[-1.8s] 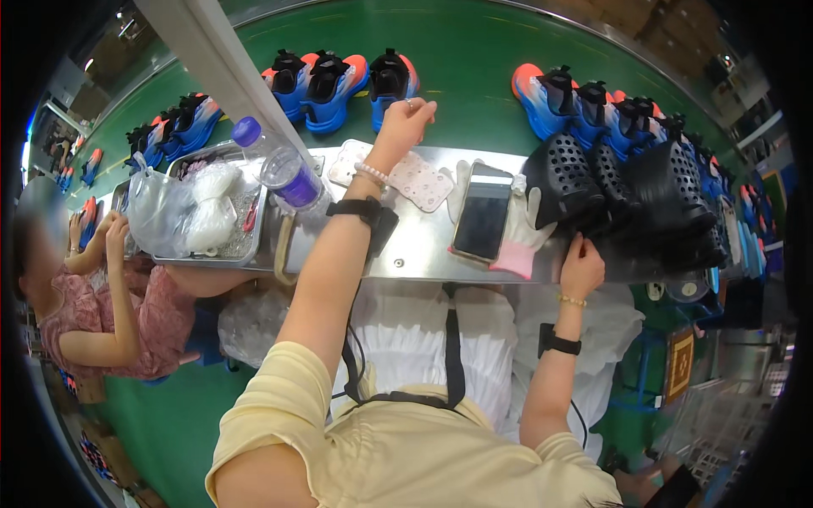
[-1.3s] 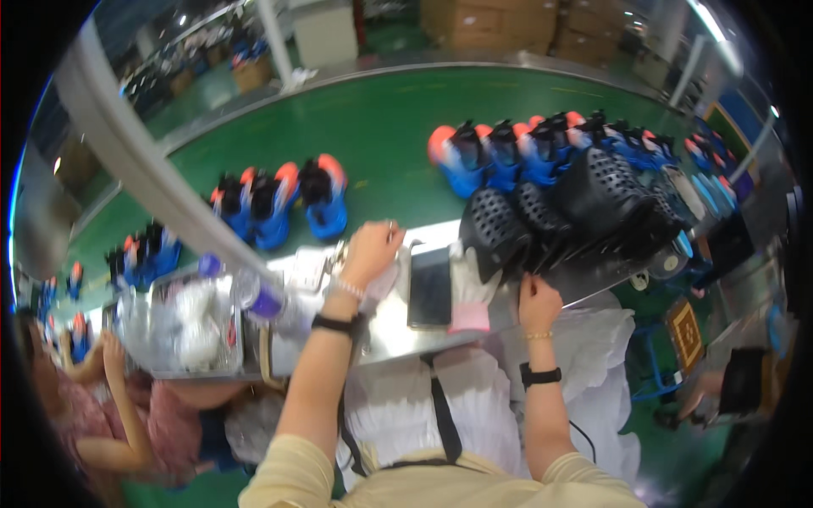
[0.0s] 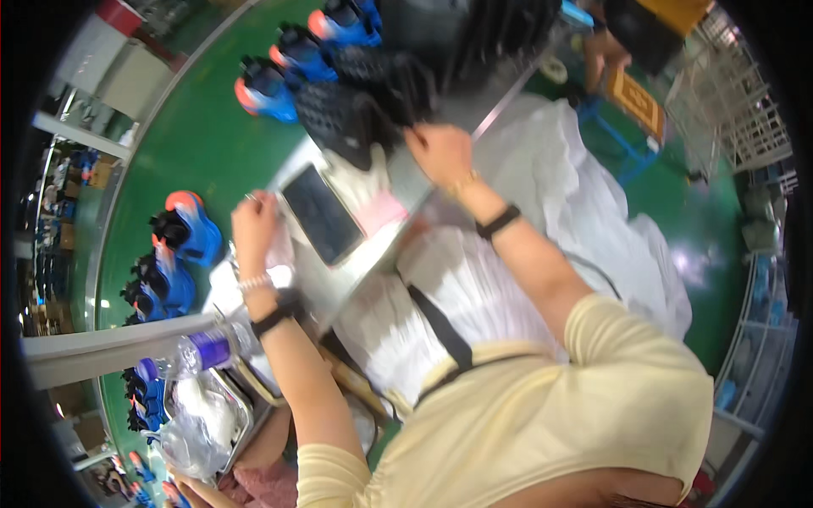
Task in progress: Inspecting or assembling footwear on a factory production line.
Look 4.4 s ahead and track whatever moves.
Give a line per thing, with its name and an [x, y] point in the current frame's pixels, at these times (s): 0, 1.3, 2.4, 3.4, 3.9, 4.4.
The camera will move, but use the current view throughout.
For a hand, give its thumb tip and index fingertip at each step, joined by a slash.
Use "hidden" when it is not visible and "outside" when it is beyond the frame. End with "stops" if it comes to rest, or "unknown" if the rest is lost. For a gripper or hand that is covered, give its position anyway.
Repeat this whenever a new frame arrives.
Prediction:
blue and orange sneaker: [264, 91] [256, 104] [231, 154] [203, 182] [199, 180] [195, 184]
black perforated shoe insert: [379, 72] [379, 72] [377, 70] [233, 138] [235, 135] hidden
left hand: [272, 197]/[271, 202] [296, 85]/[280, 69] [244, 133]/[229, 122] [265, 169]/[242, 171] [263, 181]/[249, 178] [255, 189]/[244, 186]
right hand: [406, 133]/[417, 141] [508, 184]/[511, 179] [356, 124]/[391, 95] [236, 157]/[240, 146] [242, 159]/[243, 149] [221, 165]/[224, 161]

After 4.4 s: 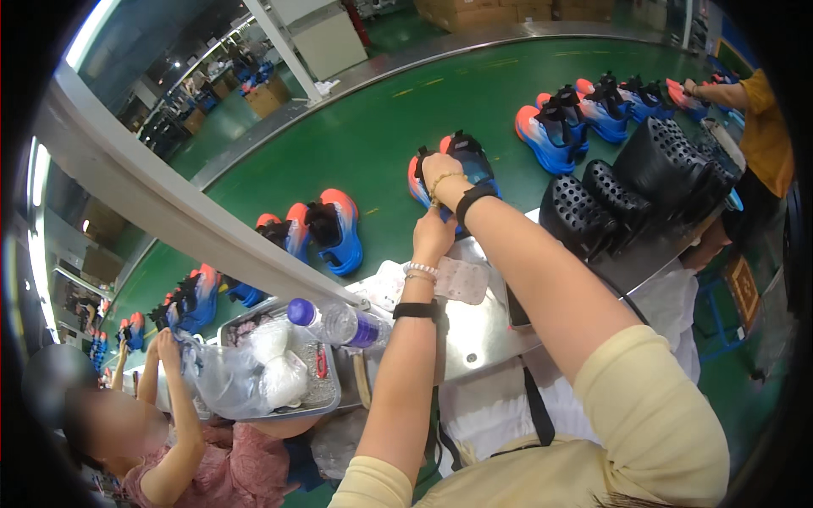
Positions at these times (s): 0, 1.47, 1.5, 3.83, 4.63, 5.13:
blue and orange sneaker: [424, 180] [407, 201] stops
blue and orange sneaker: [471, 161] [458, 167] [460, 166] [398, 172] [370, 189] [370, 189]
blue and orange sneaker: [545, 137] [545, 137] [545, 137] [545, 137] [545, 137] [495, 135]
black perforated shoe insert: [614, 190] [506, 147] [492, 151] hidden hidden hidden
left hand: [453, 216]/[441, 206] [478, 190]/[463, 181] [481, 189]/[466, 180] [429, 213]/[418, 199] [488, 257]/[474, 220] [522, 150]/[515, 115]
right hand: [429, 174]/[432, 172] [530, 164]/[544, 138] [508, 160]/[523, 137] [588, 272]/[583, 280] [580, 279]/[581, 286] [576, 284]/[578, 290]

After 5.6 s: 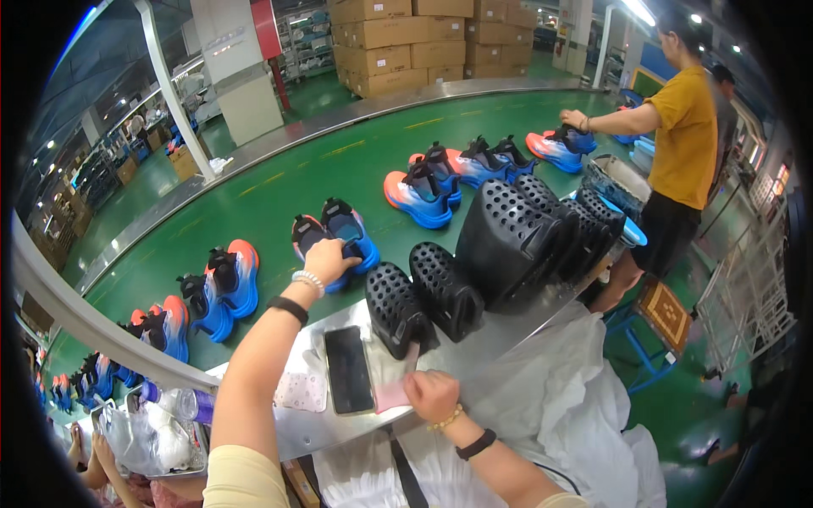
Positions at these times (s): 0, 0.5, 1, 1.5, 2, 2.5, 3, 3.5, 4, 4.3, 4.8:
blue and orange sneaker: [315, 248] [299, 263] [295, 268] [292, 265] [294, 259] [290, 266] [275, 267] [266, 277] stops
blue and orange sneaker: [348, 234] [348, 234] [348, 234] [348, 234] [348, 234] [348, 234] [348, 234] [304, 267] [279, 276] [268, 279] [265, 267]
black perforated shoe insert: [441, 277] [441, 277] [405, 269] [303, 243] [306, 237] hidden hidden hidden hidden hidden hidden
black perforated shoe insert: hidden hidden hidden hidden [436, 272] [436, 272] [436, 272] [442, 273] [346, 241] [312, 250] [325, 233]
left hand: [359, 262]/[343, 248] [319, 290]/[310, 274] [321, 284]/[314, 279] [317, 294]/[295, 270] [317, 291]/[308, 281] [304, 295]/[298, 285] [279, 290]/[271, 273] [327, 276]/[319, 266] [329, 281]/[322, 273] [334, 283]/[327, 277] [332, 285]/[326, 280]
right hand: [409, 376]/[416, 383] [422, 306]/[445, 288] [398, 298]/[440, 287] [297, 261]/[318, 252] [301, 252]/[310, 247] [289, 269]/[296, 257] [284, 292]/[288, 275] [459, 296]/[474, 268] [353, 261]/[375, 230] [309, 257]/[319, 241] [321, 257]/[327, 246]

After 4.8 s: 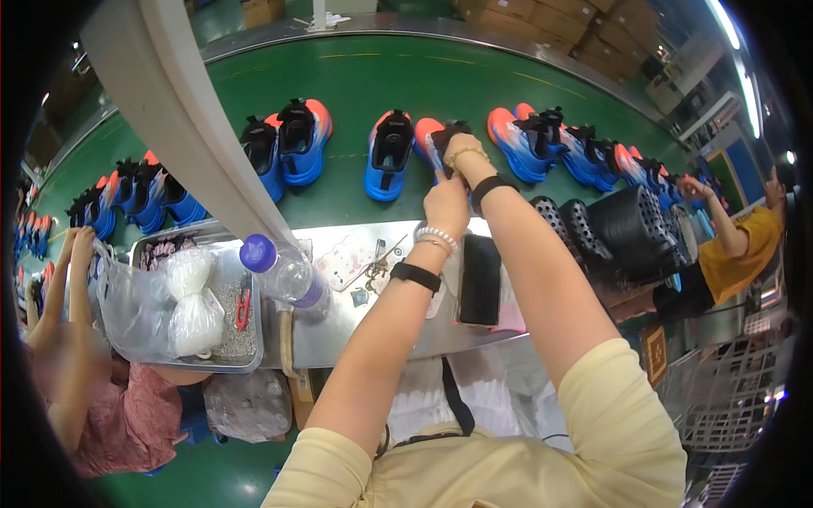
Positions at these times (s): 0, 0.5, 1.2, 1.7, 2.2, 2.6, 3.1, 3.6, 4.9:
blue and orange sneaker: [389, 155] [389, 155] [383, 147] [372, 147] [366, 146] [362, 151] [402, 128] [346, 146] [331, 163]
black perforated shoe insert: [451, 136] [435, 132] hidden hidden hidden hidden hidden hidden hidden
left hand: [461, 191]/[455, 183] [452, 185]/[444, 179] [418, 184]/[391, 168] [405, 186]/[380, 165] [402, 180]/[380, 171] [394, 184]/[377, 178] [383, 183]/[373, 177] [383, 186]/[368, 176] [336, 156]/[312, 137]
right hand: [444, 158]/[449, 149] [428, 148]/[440, 145] [406, 147]/[409, 142] [381, 156]/[390, 147] [375, 158]/[384, 149] [374, 151]/[381, 143] [361, 163]/[361, 146] [357, 157]/[369, 146] [526, 306]/[524, 310]

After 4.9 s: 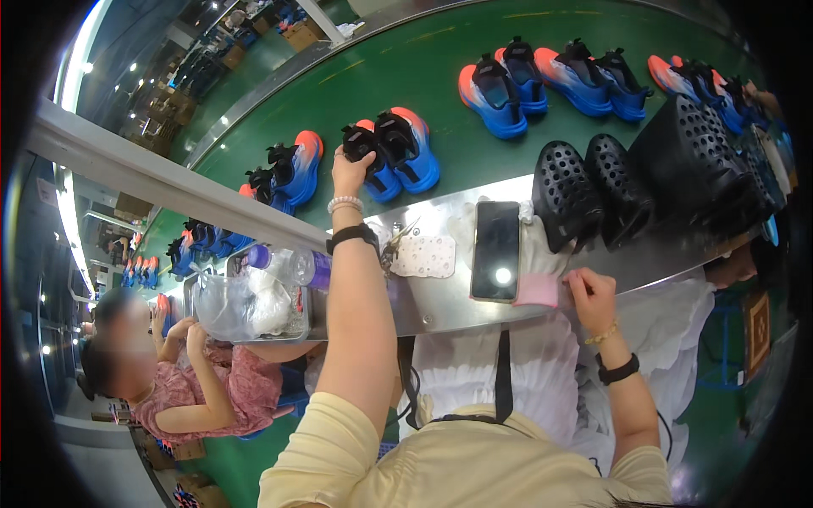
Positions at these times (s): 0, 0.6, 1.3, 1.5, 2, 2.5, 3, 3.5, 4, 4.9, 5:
blue and orange sneaker: [370, 160] [365, 158] [320, 180] stops
blue and orange sneaker: [408, 149] [408, 149] [389, 147] [379, 149] [354, 164] stops
blue and orange sneaker: [492, 98] [492, 98] [492, 98] [492, 98] [467, 92] [464, 112] [453, 122] [450, 120] [452, 119] [412, 134] [412, 134]
blue and orange sneaker: [523, 76] [523, 76] [523, 76] [523, 76] [523, 76] [523, 76] [523, 76] [523, 76] [523, 76] [491, 113] [502, 112]
black perforated shoe insert: hidden hidden hidden hidden [764, 187] [759, 181] [542, 85] [454, 107] [452, 106] hidden hidden
left hand: [372, 153]/[350, 142] [379, 158]/[348, 147] [392, 157]/[375, 146] [405, 162]/[395, 146] [490, 106]/[492, 79] [497, 120]/[492, 104] [474, 146]/[446, 126] [480, 154]/[465, 137] [474, 152]/[467, 142] [486, 146]/[478, 118] [501, 132]/[489, 110]
right hand: [570, 276]/[571, 280] [576, 266]/[573, 273] [586, 259]/[582, 268] [594, 260]/[584, 272] unknown

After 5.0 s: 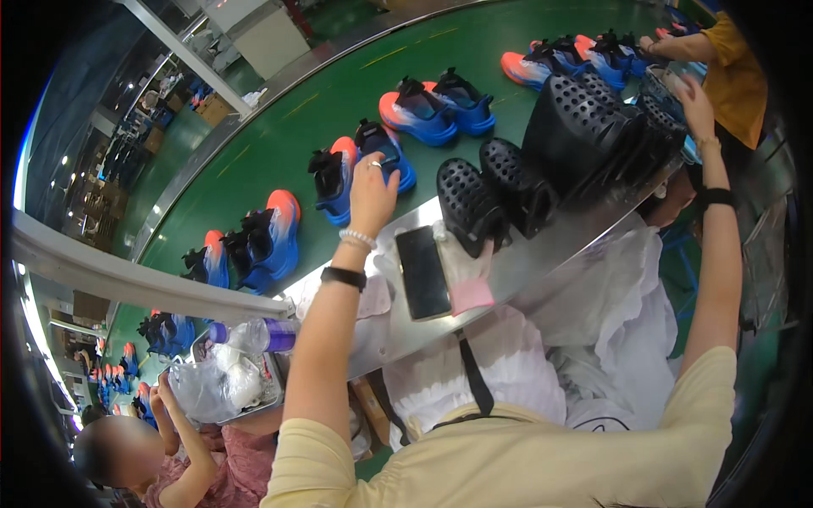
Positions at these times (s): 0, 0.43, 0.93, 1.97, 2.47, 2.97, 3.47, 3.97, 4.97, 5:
blue and orange sneaker: [384, 154] [376, 164] [374, 166] [371, 163] [361, 171] [346, 178] [325, 192] stops
blue and orange sneaker: [417, 113] [417, 113] [417, 113] [417, 113] [417, 113] [417, 113] [363, 129] [366, 139] [362, 160] [363, 163]
blue and orange sneaker: [462, 103] [462, 103] [462, 103] [462, 103] [462, 103] [462, 103] [462, 103] [407, 126] [405, 148] [405, 148]
black perforated shoe insert: [661, 104] [662, 120] outside [359, 160] [344, 163] hidden hidden hidden hidden hidden
left hand: [389, 172]/[374, 155] [381, 149]/[363, 137] [385, 190]/[372, 180] [382, 196]/[373, 193] [374, 205]/[366, 196] [354, 204]/[335, 194] [404, 148]/[385, 119] [431, 143]/[411, 140] [385, 166]/[384, 155] [385, 171]/[383, 161]
right hand: [671, 76]/[674, 68] [660, 136]/[669, 121] [598, 43]/[604, 34] [373, 181]/[384, 166] [353, 177]/[360, 162] [350, 205]/[345, 172] [469, 234]/[473, 209] [465, 249]/[476, 221] [484, 240]/[510, 210] [482, 238]/[510, 210]

